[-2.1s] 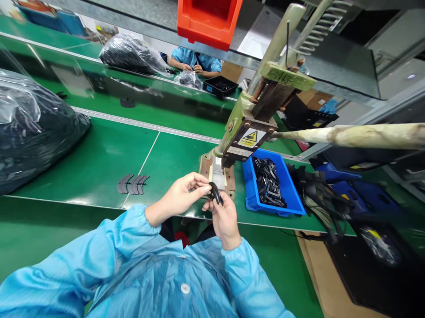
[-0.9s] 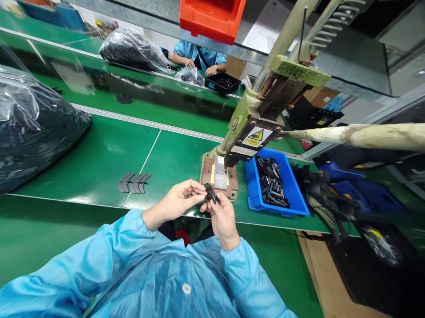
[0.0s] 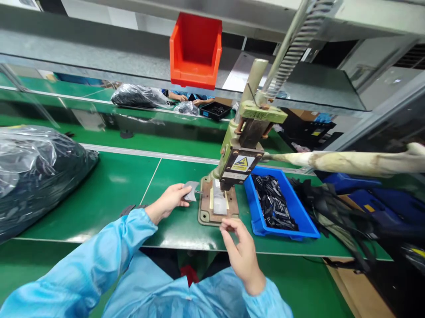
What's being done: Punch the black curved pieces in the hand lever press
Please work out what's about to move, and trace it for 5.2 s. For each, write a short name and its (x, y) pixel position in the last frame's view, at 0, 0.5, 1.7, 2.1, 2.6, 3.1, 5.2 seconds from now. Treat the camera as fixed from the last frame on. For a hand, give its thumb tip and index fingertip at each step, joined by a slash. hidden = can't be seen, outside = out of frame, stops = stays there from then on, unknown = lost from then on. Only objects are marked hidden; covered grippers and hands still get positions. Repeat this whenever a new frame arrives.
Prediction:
black curved piece assembly: (192, 191) (169, 148) stops
thin black plastic strip: hidden hidden hidden (265, 201) (228, 230) (219, 238) (218, 195)
flat black curved piece: (141, 216) (141, 216) (141, 216) (141, 216) (141, 216) (141, 216) (176, 224)
tape-wrapped press lever: (345, 162) (345, 162) (345, 162) (345, 162) (345, 162) (345, 162) (272, 197)
left hand: (195, 188)/(191, 192) (185, 166)/(183, 164) (206, 210)/(203, 208) (206, 222)/(203, 223) (222, 242)/(225, 228) (214, 242)/(218, 238) (174, 251)/(181, 227)
right hand: (224, 232)/(222, 223) (277, 214)/(272, 211) (260, 208)/(264, 203) (267, 201)/(269, 202) (236, 236)/(230, 228) (224, 240)/(218, 232) (284, 245)/(283, 245)

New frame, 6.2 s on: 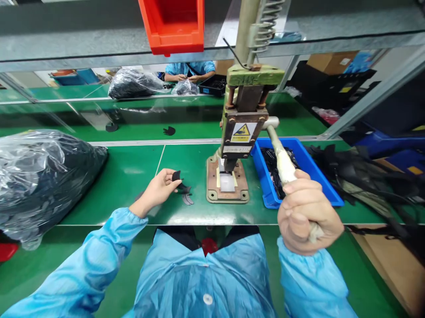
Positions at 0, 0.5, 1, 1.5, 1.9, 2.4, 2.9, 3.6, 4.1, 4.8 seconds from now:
thin black plastic strip: (226, 173) (226, 173) (226, 173) (226, 173) (226, 173) (226, 173) (226, 173) (226, 173) (226, 173) (227, 188)
flat black curved piece: (177, 178) (218, 177) (220, 176) (222, 177) (225, 175) (225, 175) (225, 175) (225, 175) (225, 175) (223, 188)
flat black curved piece: (187, 198) (187, 198) (187, 198) (188, 199) (188, 200) (188, 195) (214, 167) (216, 170) (217, 171) (199, 192)
tape-wrapped press lever: (286, 168) (285, 168) (286, 169) (285, 169) (285, 168) (284, 166) (285, 167) (285, 167) (285, 166) (381, 95)
left hand: (181, 180)/(177, 176) (223, 169)/(217, 173) (225, 172)/(219, 173) (229, 170)/(221, 172) (188, 210)/(192, 189) (189, 200)/(190, 204) (222, 170)/(215, 172) (222, 172)/(220, 175) (222, 170)/(217, 180) (201, 187)/(201, 200)
right hand: (289, 209)/(288, 216) (294, 214)/(288, 218) (295, 216)/(287, 218) (295, 214)/(289, 218) (290, 213)/(289, 217) (290, 211)/(288, 214) (291, 211)/(289, 216) (296, 211)/(290, 218) (297, 212)/(294, 219) (223, 194)/(230, 183)

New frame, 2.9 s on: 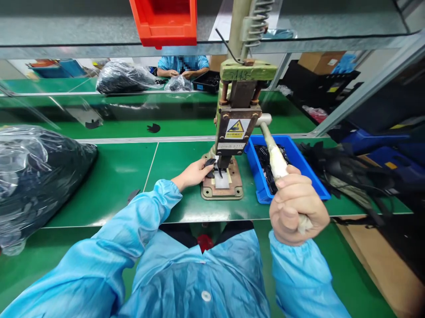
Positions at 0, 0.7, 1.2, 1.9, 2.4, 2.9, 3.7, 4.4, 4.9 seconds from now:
thin black plastic strip: (221, 170) (221, 170) (221, 170) (222, 184) (225, 201) (220, 202) (215, 205) (214, 206) (217, 211)
flat black curved piece: (220, 171) (220, 171) (220, 171) (218, 184) (224, 203) (214, 203) (207, 205) (209, 206) (210, 209)
flat black curved piece: (209, 164) (211, 167) (213, 168) (202, 187) (208, 202) (206, 202) (203, 203) (206, 204) (208, 209)
tape-wrapped press lever: (278, 163) (278, 163) (280, 163) (365, 95) stops
left hand: (217, 166)/(210, 169) (217, 168)/(215, 172) (217, 167)/(212, 177) (196, 183)/(196, 196) (205, 198)/(207, 212) (206, 200)/(209, 199) (208, 196)/(205, 200) (202, 200)/(196, 208) (207, 201)/(196, 210)
right hand: (283, 205)/(281, 210) (288, 204)/(282, 212) (289, 205)/(286, 212) (218, 190)/(225, 179) (206, 206)/(209, 205) (211, 206)/(212, 207) (211, 206)/(208, 201) (211, 208)/(207, 205) (213, 212)/(210, 210)

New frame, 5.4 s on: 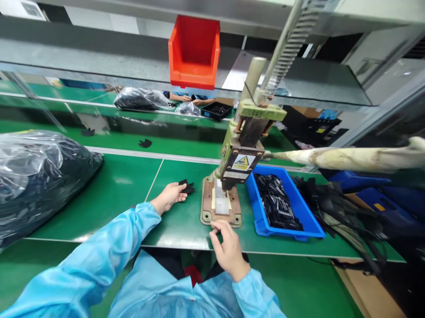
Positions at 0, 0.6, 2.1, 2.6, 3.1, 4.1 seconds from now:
thin black plastic strip: (189, 187) (189, 149) stops
flat black curved piece: (187, 188) (188, 149) stops
flat black curved piece: (184, 186) (188, 149) stops
clear plastic bag of black pieces: (39, 178) (39, 178) (39, 178) (39, 178) (39, 178) outside
left hand: (189, 183)/(185, 186) (159, 187)/(158, 181) (159, 215)/(160, 208) (163, 207)/(164, 201) (8, 232)/(22, 224) outside
right hand: (214, 232)/(211, 225) (212, 233)/(209, 231) (209, 239)/(207, 240) unknown

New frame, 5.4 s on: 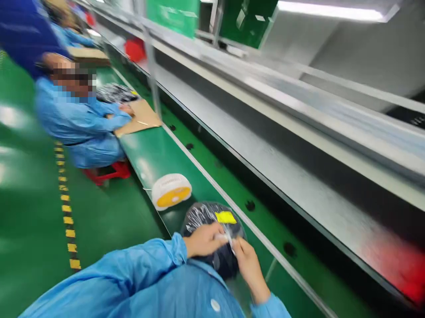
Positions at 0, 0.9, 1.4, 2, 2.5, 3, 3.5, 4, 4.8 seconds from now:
left hand: (226, 241)/(223, 237) (224, 236)/(221, 237) (222, 233)/(225, 232) (224, 239)/(227, 229) (221, 243)/(223, 232) (226, 238)/(226, 228) (223, 237)/(227, 227) (222, 240)/(225, 230) (220, 237)/(223, 231)
right hand: (234, 238)/(237, 253) (229, 237)/(228, 238) (230, 236)/(228, 236) (232, 241)/(229, 241) (231, 241)/(225, 238) (232, 237)/(231, 238) (231, 239)/(229, 241) (232, 238)/(227, 238) (231, 237)/(227, 236)

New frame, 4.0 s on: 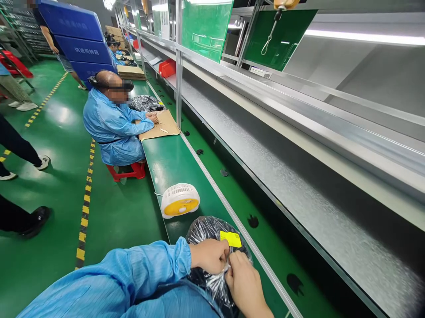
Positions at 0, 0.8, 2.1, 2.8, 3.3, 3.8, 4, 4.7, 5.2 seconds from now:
clear plastic bag of black pieces: (216, 261) (216, 260) (215, 261) (209, 265) (211, 264) (214, 261) (210, 259) (207, 255) (211, 261)
left hand: (222, 269)/(227, 257) (221, 265)/(225, 258) (227, 251)/(223, 252) (211, 266)/(209, 255) (203, 273)/(208, 268) (198, 275)/(197, 267) (195, 276)/(195, 267) (192, 262)/(198, 256) (187, 262)/(187, 263)
right hand: (235, 269)/(229, 267) (233, 267)/(229, 265) (229, 270)/(235, 254) (272, 271)/(272, 271) (235, 271)/(241, 260) (243, 279)/(250, 274) (235, 275)/(243, 267) (192, 275)/(202, 253) outside

